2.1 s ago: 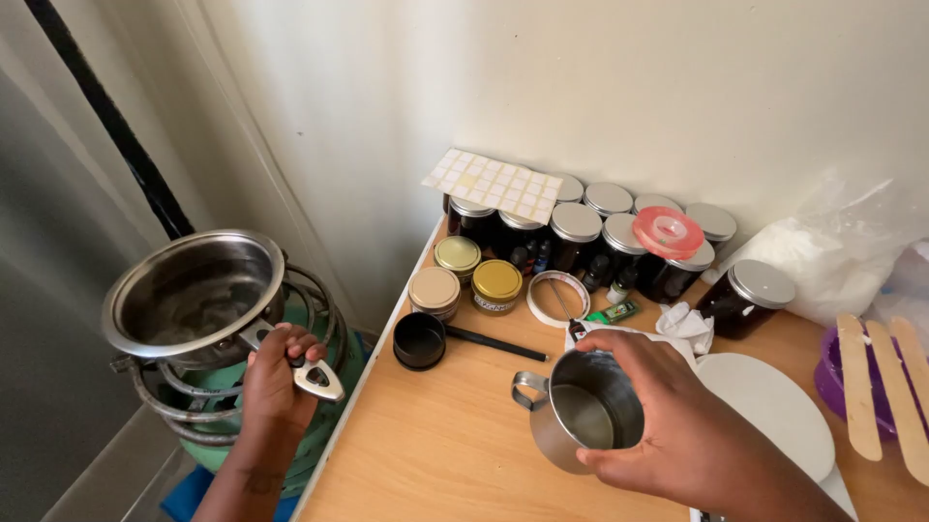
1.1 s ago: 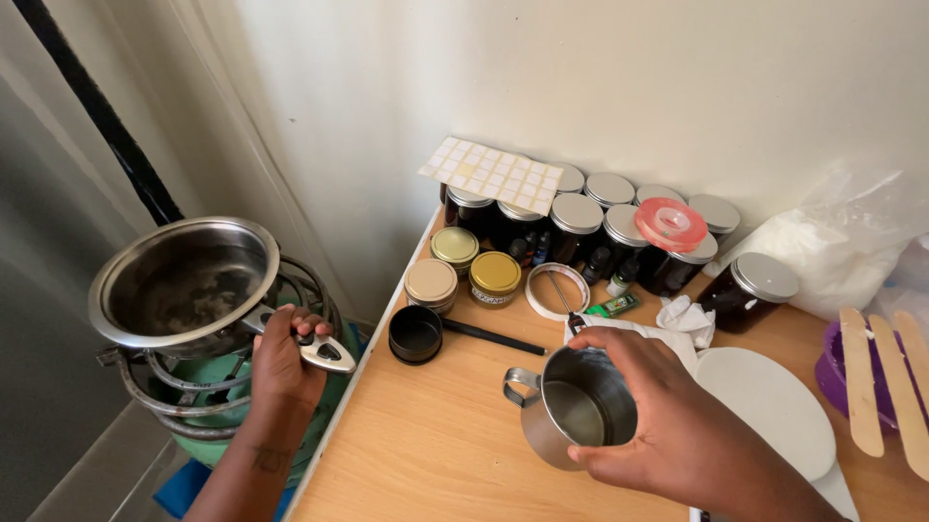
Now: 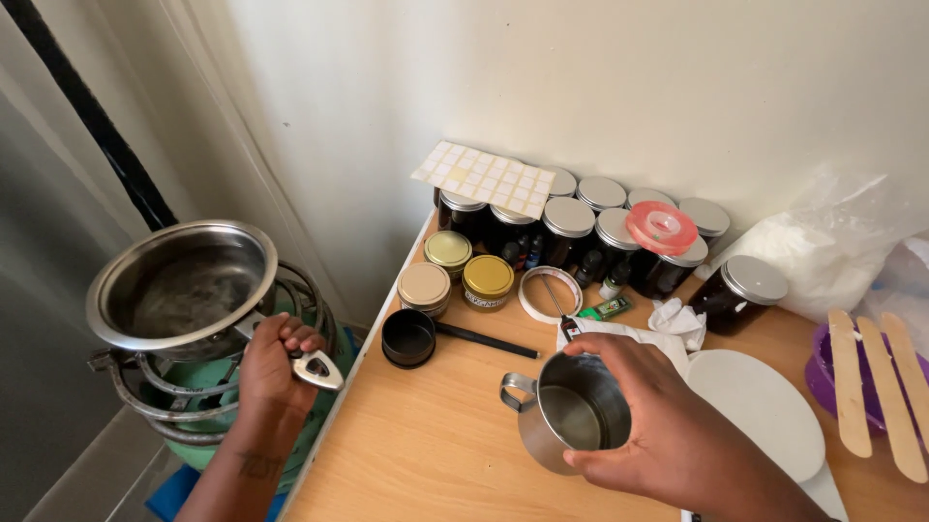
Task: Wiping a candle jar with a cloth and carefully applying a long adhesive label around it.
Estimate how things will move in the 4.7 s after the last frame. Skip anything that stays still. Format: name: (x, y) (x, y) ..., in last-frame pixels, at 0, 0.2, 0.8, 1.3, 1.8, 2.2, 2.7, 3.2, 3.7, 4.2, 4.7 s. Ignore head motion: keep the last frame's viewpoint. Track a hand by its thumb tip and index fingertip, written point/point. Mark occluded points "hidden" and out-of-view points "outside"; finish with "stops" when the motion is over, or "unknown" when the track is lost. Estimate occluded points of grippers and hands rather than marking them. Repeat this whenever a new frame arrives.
steel pouring pitcher: (572, 410) (573, 409) (572, 409) (573, 405) (569, 408) (574, 405) (573, 410) (579, 402) (589, 398) (581, 393) (580, 420)
left hand: (289, 314)/(275, 336) (290, 320)/(276, 339) (290, 320)/(280, 339) (288, 330)/(270, 353) (282, 331)/(262, 356) (282, 325)/(270, 344) (269, 325)/(277, 324) (256, 336)/(246, 334) (290, 348)/(220, 342) (429, 360)/(408, 340) (420, 346)/(396, 323)
right hand: (575, 460)/(566, 353) (574, 459)/(565, 355) (573, 459)/(564, 356) (573, 456)/(566, 352) (570, 453)/(563, 356) (575, 453)/(566, 355) (573, 457)/(566, 356) (582, 451)/(576, 351) (591, 446)/(586, 349) (584, 447)/(589, 355) (587, 481)/(585, 373)

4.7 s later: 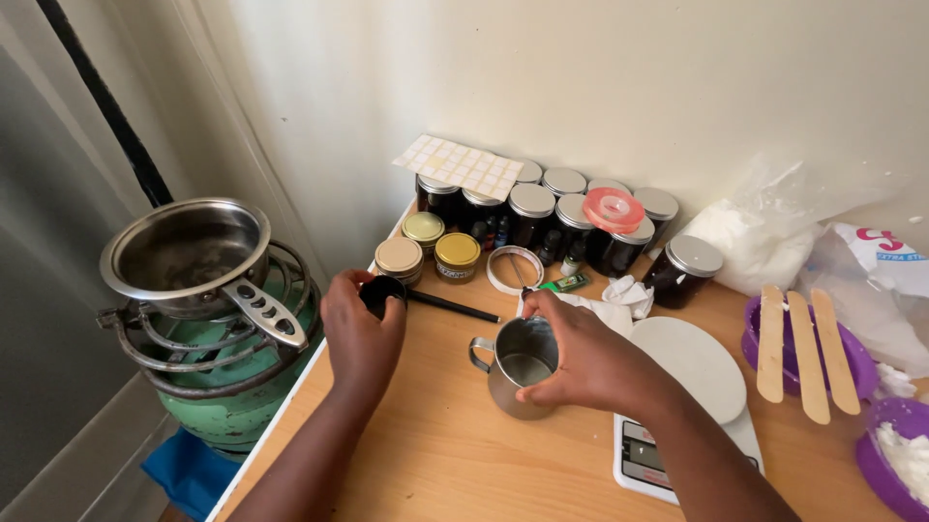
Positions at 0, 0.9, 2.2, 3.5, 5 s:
steel pouring pitcher: (525, 367) (533, 370) (562, 337) (692, 339) (692, 339)
black candle tin: (382, 297) (384, 295) (422, 354) (429, 352) (394, 349)
white paper towel: (598, 310) (598, 310) (598, 310) (561, 315) (520, 329)
left hand: (389, 304)/(369, 283) (410, 305)/(357, 271) (442, 362)/(407, 285) (439, 380)/(455, 328) (485, 358)/(490, 315)
right hand: (524, 410)/(527, 321) (580, 338)/(591, 305) (566, 373)/(567, 274) (589, 324)/(588, 315) (592, 315)/(583, 318)

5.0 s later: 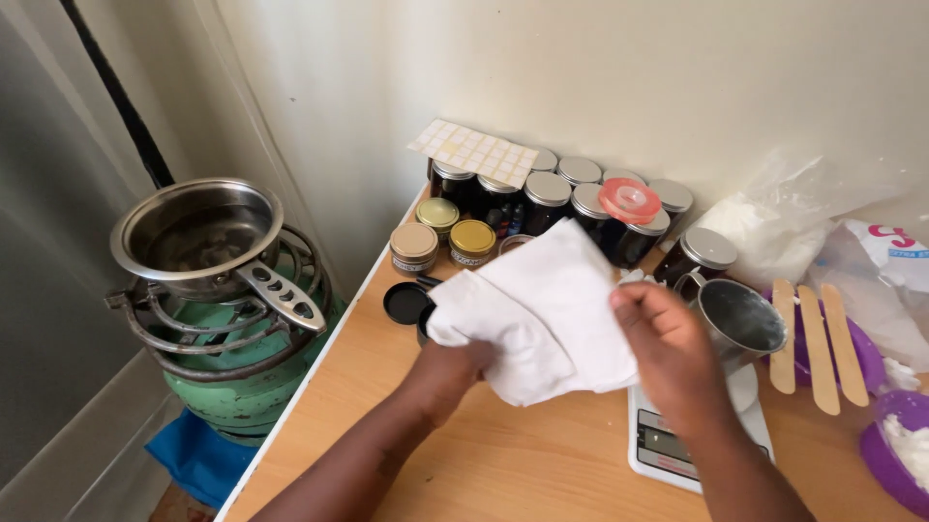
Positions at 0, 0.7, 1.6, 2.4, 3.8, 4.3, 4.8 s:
white paper towel: (540, 315) (569, 323) (520, 361) (394, 297) (507, 469) (500, 441) (474, 440)
left hand: (508, 341)/(510, 300) (493, 321)/(496, 303) (482, 347)/(475, 293) (389, 238)/(417, 257) (502, 375)/(525, 368) (511, 464)/(570, 444) outside/(529, 487)
right hand: (618, 301)/(607, 304) (674, 312)/(652, 292) (589, 333)/(585, 337) (509, 419)/(542, 359) (549, 448)/(516, 424) (708, 340)/(589, 313) (561, 394)/(566, 409)

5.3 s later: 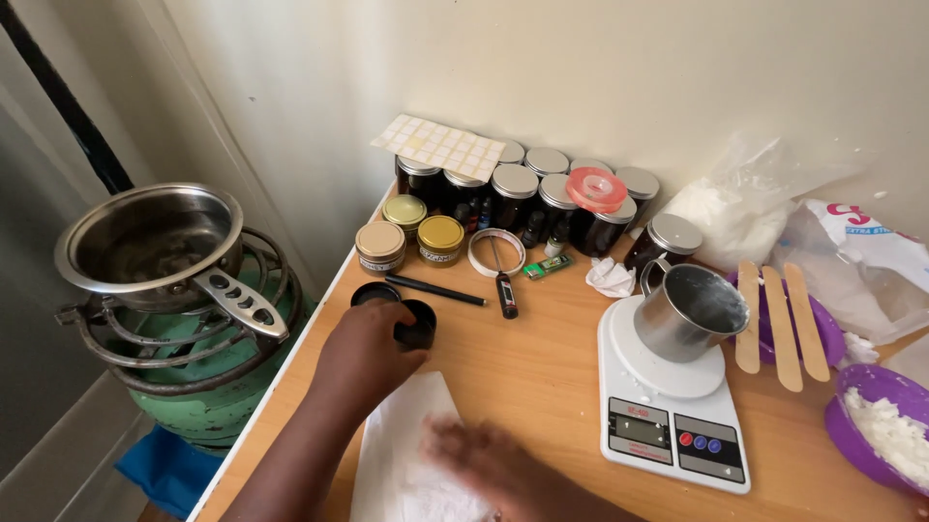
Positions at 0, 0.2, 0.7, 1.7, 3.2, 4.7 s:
black candle tin: (415, 323) (418, 323) (475, 348) (466, 338) (506, 389) (511, 380)
black round tin lid: (374, 296) (374, 296) (374, 296) (515, 379) (520, 381) (517, 363)
white paper towel: (414, 452) (425, 471) stops
left hand: (424, 356)/(411, 325) (415, 346)/(421, 339) (474, 363)/(471, 353) (498, 361)/(499, 371) (520, 397)/(504, 342) (513, 405)/(506, 358)
right hand: outside/(424, 447) (475, 441)/(487, 367) (467, 465)/(467, 384) (492, 418)/(530, 345) (489, 429)/(509, 353) (507, 407)/(517, 357)

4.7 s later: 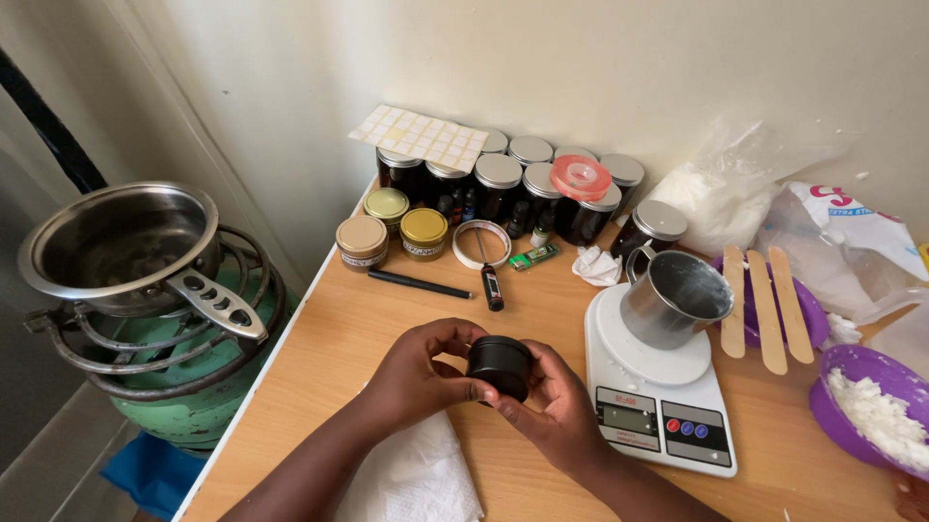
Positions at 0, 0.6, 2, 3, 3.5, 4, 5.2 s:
black candle tin: (498, 371) (502, 371) (459, 323) (444, 308) (437, 311) (479, 369) (491, 376)
black round tin lid: (502, 354) (505, 353) (467, 313) (455, 305) (449, 307) (492, 367) (492, 374)
white paper towel: (415, 471) (415, 471) (415, 471) (482, 386) (525, 342) (504, 346) (537, 365)
left hand: (500, 396)/(492, 349) (501, 393)/(493, 347) (469, 354)/(455, 302) (460, 349)/(439, 280) (456, 344)/(431, 287) (493, 417)/(487, 347) (510, 435)/(510, 343)
right hand: (494, 399)/(504, 347) (497, 395)/(510, 347) (499, 383)/(546, 319) (485, 431)/(499, 431) (548, 387)/(542, 337) (536, 389)/(505, 319) (544, 375)/(520, 347)

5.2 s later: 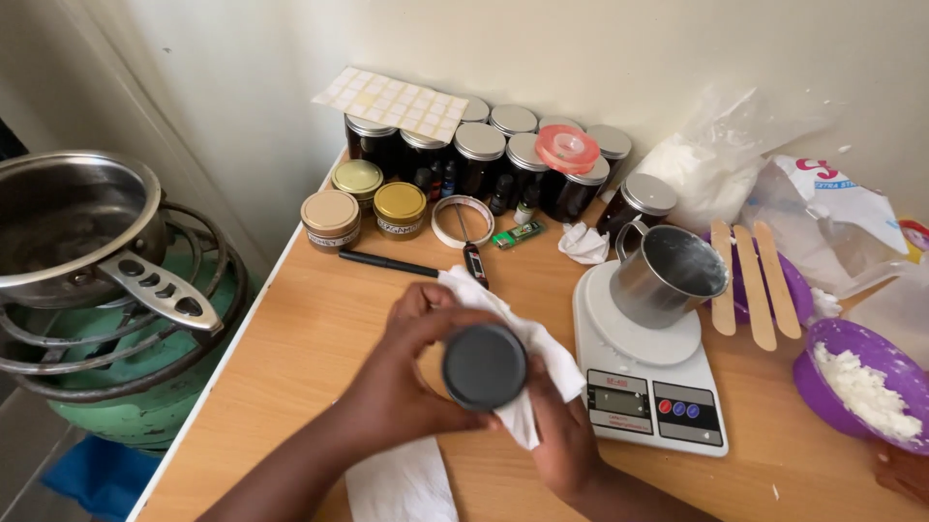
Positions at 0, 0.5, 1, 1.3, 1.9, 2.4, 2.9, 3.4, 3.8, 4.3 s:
black candle tin: (483, 367) (384, 263) (425, 337) (439, 350) (425, 338) stops
black round tin lid: (485, 365) (364, 260) (423, 330) (438, 343) (423, 329) stops
white paper towel: (525, 348) (397, 442) (368, 463) stops
black probe thermometer: (473, 261) (473, 261) (473, 261) (472, 247) (492, 277) (513, 294) stops
white adhesive tape roll: (463, 222) (463, 222) (463, 222) (463, 222) (463, 222) (469, 206) (504, 380) (542, 390) (528, 362) (525, 363)
left hand: (502, 428)/(500, 326) (424, 284)/(379, 240) (440, 372)/(428, 307) (452, 391)/(437, 312) (457, 383)/(442, 311) (444, 378)/(443, 302) (525, 404)/(519, 401) (536, 441)/(544, 433) (528, 414)/(543, 401) (514, 394)/(529, 407)
right hand: (536, 359)/(508, 329) (429, 459)/(419, 401) (495, 331)/(488, 332) (451, 265)/(477, 237) (516, 301)/(502, 266) (496, 222)/(485, 226) (558, 370)/(532, 371) (547, 366)/(526, 340) (540, 372)/(539, 322) (552, 355)/(534, 324)

